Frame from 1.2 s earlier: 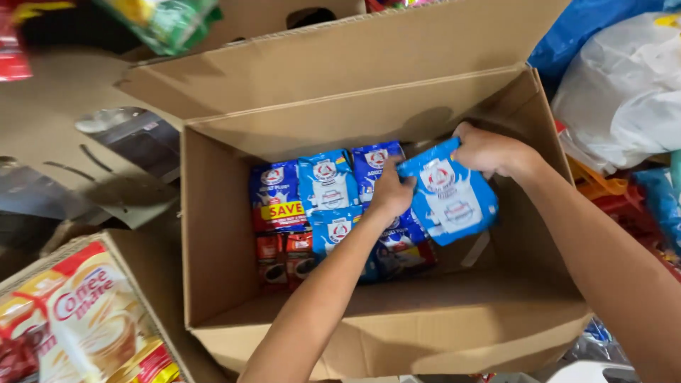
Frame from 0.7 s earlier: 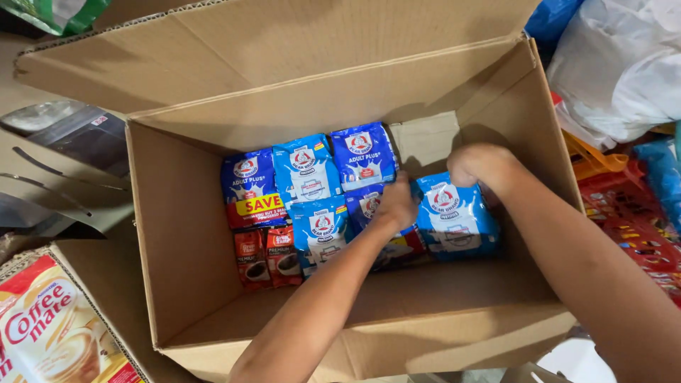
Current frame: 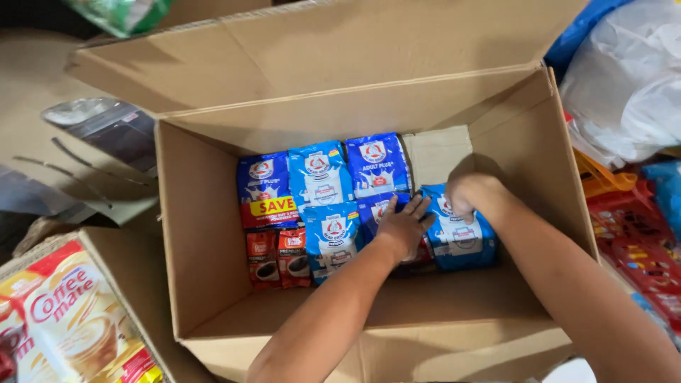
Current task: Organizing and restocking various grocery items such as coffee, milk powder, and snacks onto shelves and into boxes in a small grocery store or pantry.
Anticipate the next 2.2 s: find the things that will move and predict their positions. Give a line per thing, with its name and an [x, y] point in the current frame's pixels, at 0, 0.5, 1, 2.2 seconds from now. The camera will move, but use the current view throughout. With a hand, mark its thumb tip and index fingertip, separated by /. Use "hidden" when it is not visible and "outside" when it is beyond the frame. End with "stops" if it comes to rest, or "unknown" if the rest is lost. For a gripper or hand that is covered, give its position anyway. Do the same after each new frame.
left hand: [414, 250]/[435, 219] [379, 229]/[378, 207] [75, 358]/[69, 337] outside
right hand: [467, 226]/[460, 212] [435, 197]/[421, 185] [226, 269]/[226, 260] outside

